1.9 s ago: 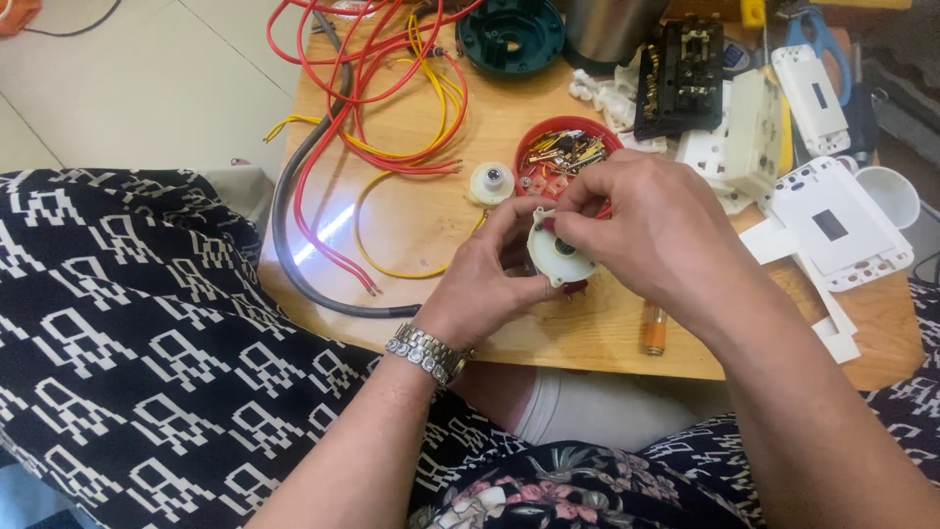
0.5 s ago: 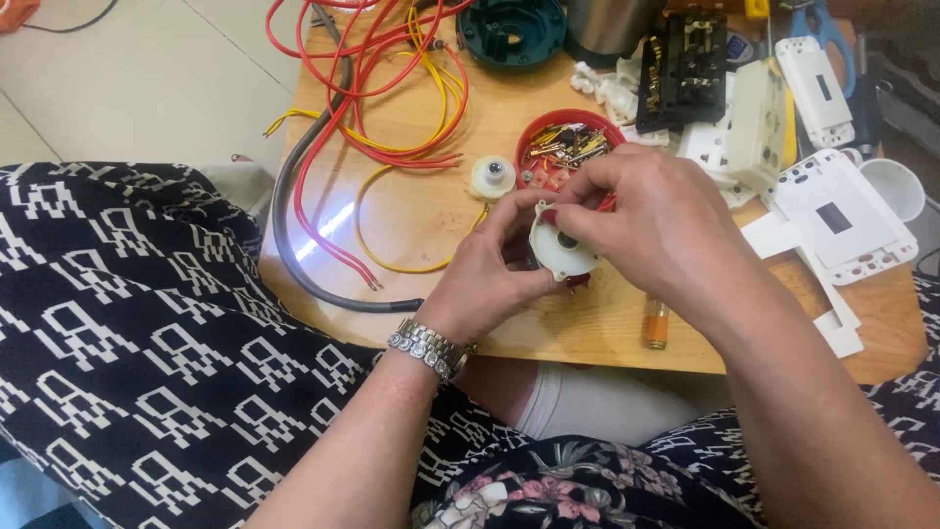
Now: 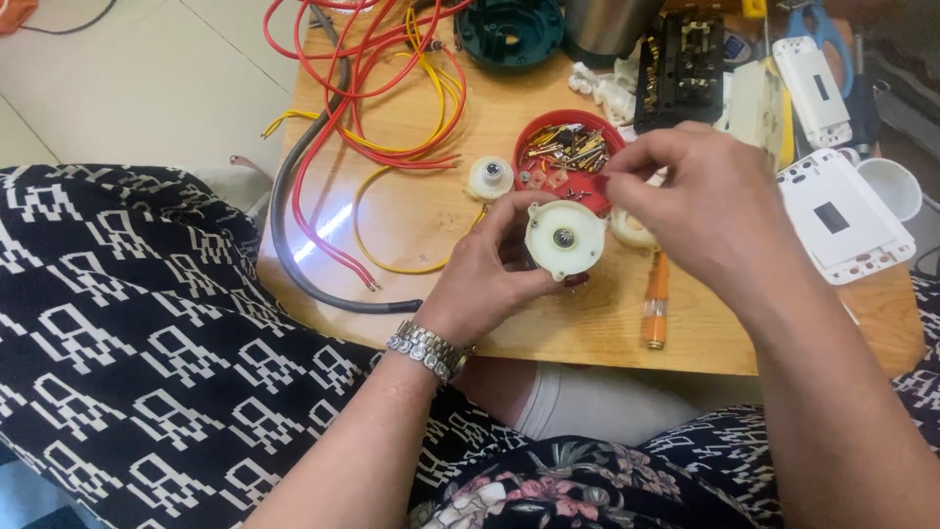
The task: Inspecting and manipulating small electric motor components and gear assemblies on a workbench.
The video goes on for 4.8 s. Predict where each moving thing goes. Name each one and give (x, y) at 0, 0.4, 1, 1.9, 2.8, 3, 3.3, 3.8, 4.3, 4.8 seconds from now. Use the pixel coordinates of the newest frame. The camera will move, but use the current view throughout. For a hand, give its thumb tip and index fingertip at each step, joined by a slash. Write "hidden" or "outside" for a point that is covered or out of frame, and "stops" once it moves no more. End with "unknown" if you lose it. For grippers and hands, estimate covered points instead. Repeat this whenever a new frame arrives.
small motor with round white gear housing: (562, 240) (539, 227) (538, 222) (536, 219) (534, 217) (533, 219) (531, 221) (533, 219) (534, 220) (507, 202)
small metal screw: (535, 225) (510, 219) (506, 218) (506, 213) (502, 213) (502, 214) (500, 216) (504, 213) (505, 215) (478, 202)
left hand: (573, 283)/(556, 203) (551, 273)/(528, 189) (558, 267)/(524, 182) (560, 261)/(522, 178) (555, 262)/(519, 179) (557, 263)/(519, 181) (556, 264)/(518, 184) (546, 267)/(518, 181) (553, 264)/(521, 181) (523, 250)/(490, 171)
right hand: (618, 188)/(619, 180) (632, 203)/(624, 190) (588, 202)/(594, 201) (608, 181)/(595, 182) (644, 165)/(616, 161) (631, 168)/(617, 156) (670, 157)/(654, 140) (608, 201)/(593, 183) (590, 208)/(580, 207) (591, 248)/(584, 239)

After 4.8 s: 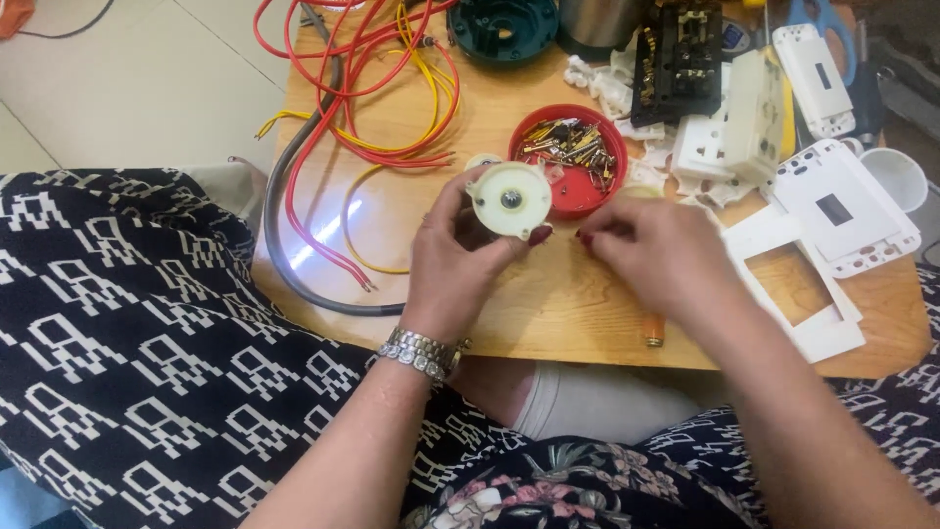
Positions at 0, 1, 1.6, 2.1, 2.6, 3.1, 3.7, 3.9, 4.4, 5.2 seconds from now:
small motor with round white gear housing: (510, 201) (545, 196) (569, 214) stops
small metal screw: (480, 201) (515, 196) (540, 212) stops
left hand: (526, 249)/(492, 171) (573, 239)/(524, 163) (589, 253)/(553, 181) stops
right hand: (594, 246)/(588, 237) (624, 201)/(616, 200) (633, 191)/(628, 190) (631, 200)/(619, 194) (605, 212)/(610, 209) (632, 208)/(623, 193) (630, 213)/(619, 195) (629, 210)/(618, 196) (630, 215)/(616, 197) (628, 217)/(612, 201)

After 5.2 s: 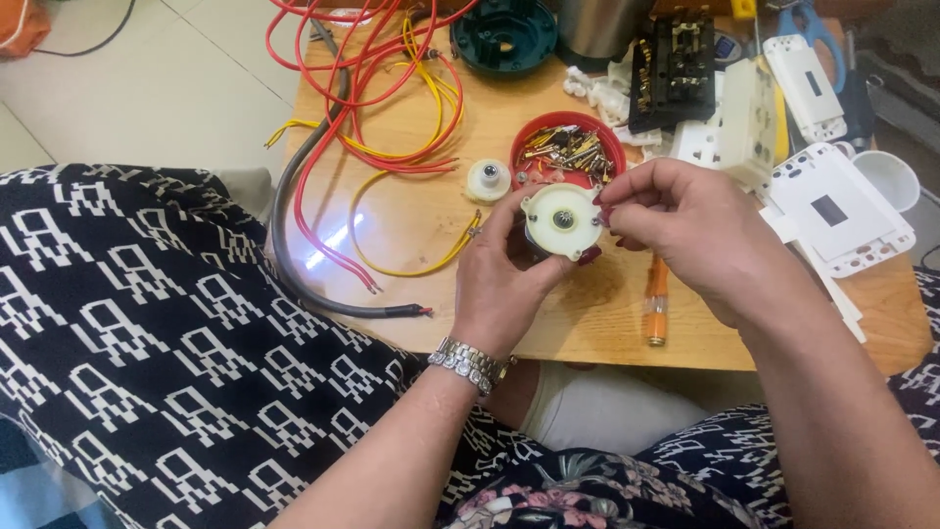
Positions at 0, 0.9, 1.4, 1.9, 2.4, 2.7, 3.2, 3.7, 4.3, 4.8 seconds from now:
small motor with round white gear housing: (562, 222) (561, 217) (561, 216) (549, 216) (545, 219) (545, 219) (544, 215) (551, 223) (562, 223) (563, 222)
orange tester screwdriver: (655, 297) (655, 297) (655, 297) (655, 297) (655, 297) (665, 296) (722, 190) (670, 200) (795, 129) (650, 136)
small metal screw: (533, 217) hidden hidden (518, 211) (515, 213) (515, 212) (514, 211) (523, 233) (532, 227) (533, 225)
small metal screw: (596, 220) hidden hidden (582, 215) (578, 216) (577, 217) (576, 212) (582, 206) (592, 213) hidden
left hand: (575, 262)/(539, 190) (566, 264)/(543, 188) (567, 263)/(543, 188) (565, 258)/(534, 184) (569, 260)/(532, 183) (565, 265)/(531, 183) (572, 257)/(523, 175) (597, 257)/(544, 200) (595, 262)/(547, 198) (586, 264)/(549, 194)
right hand: (618, 222)/(602, 206) (557, 221)/(607, 154) (554, 220)/(598, 157) (652, 222)/(660, 212) (661, 258)/(683, 224) (638, 277)/(671, 288) (718, 211)/(711, 196) (657, 226)/(668, 147) (763, 111)/(697, 130) (590, 179)/(584, 153)

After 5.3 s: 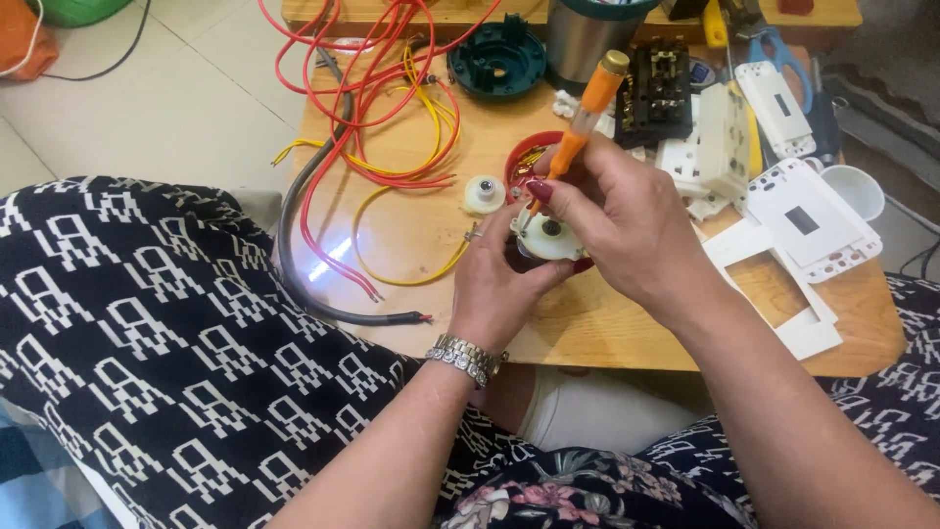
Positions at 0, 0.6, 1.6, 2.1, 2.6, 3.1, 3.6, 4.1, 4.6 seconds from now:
orange tester screwdriver: (576, 135) (572, 138) (557, 138) (557, 143) (568, 140) (586, 141) (564, 136) stops
right hand: (544, 194)/(541, 177) (545, 198)/(541, 183) (531, 198)/(536, 175) (524, 201)/(540, 170) (527, 204)/(544, 164) (562, 218)/(553, 212) (533, 211)/(541, 193) (525, 218)/(538, 200) (550, 209)/(531, 200)

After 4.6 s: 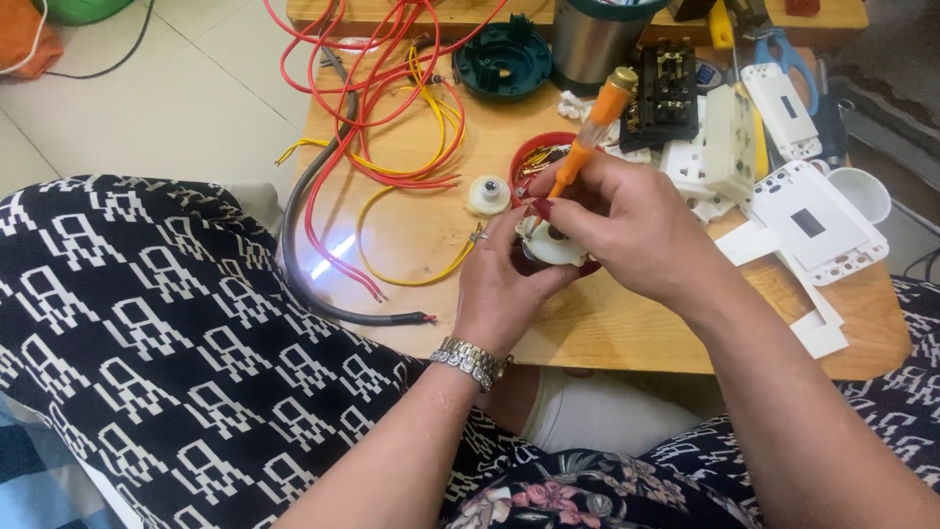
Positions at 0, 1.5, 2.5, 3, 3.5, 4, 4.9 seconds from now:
small motor with round white gear housing: (552, 240) (555, 240) (553, 241) (557, 241) (554, 234) (578, 231) (566, 242)
orange tester screwdriver: (582, 144) (579, 141) (581, 142) (590, 143) (697, 139) (709, 167) (674, 140)
small metal screw: hidden hidden hidden hidden (527, 244) (542, 252) (573, 267)
left hand: (578, 272)/(545, 211) (579, 274)/(543, 218) (583, 271)/(547, 214) (581, 272)/(547, 216) (583, 269)/(545, 206) (586, 274)/(555, 216) (599, 274)/(556, 189)
right hand: (555, 211)/(536, 201) (542, 209)/(533, 183) (555, 214)/(541, 184) (538, 208)/(539, 183) (614, 161)/(618, 169) (645, 171)/(641, 183) (599, 157)/(610, 171)

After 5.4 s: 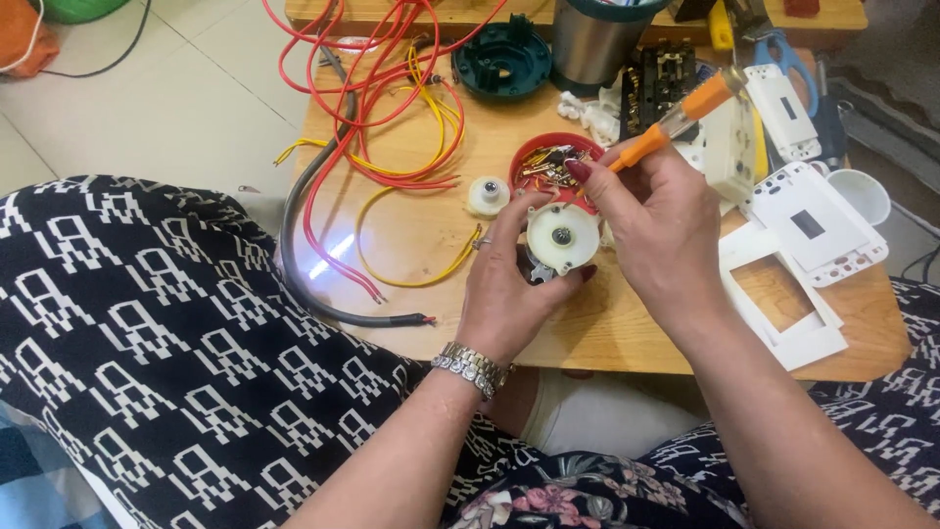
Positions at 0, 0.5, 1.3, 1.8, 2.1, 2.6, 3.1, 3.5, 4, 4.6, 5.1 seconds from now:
orange tester screwdriver: (654, 138) (647, 140) (630, 129) (624, 124) (627, 121) (642, 112) (635, 129) (639, 128) (624, 129) stops
right hand: (587, 164)/(596, 172) (575, 165)/(587, 175) (580, 183)/(583, 160) (560, 179)/(589, 160) (565, 184)/(579, 168) (591, 167)/(589, 143) (592, 183)/(587, 158) (598, 178)/(592, 156) (587, 183)/(582, 157) (575, 186)/(583, 160) (588, 191)/(576, 170)

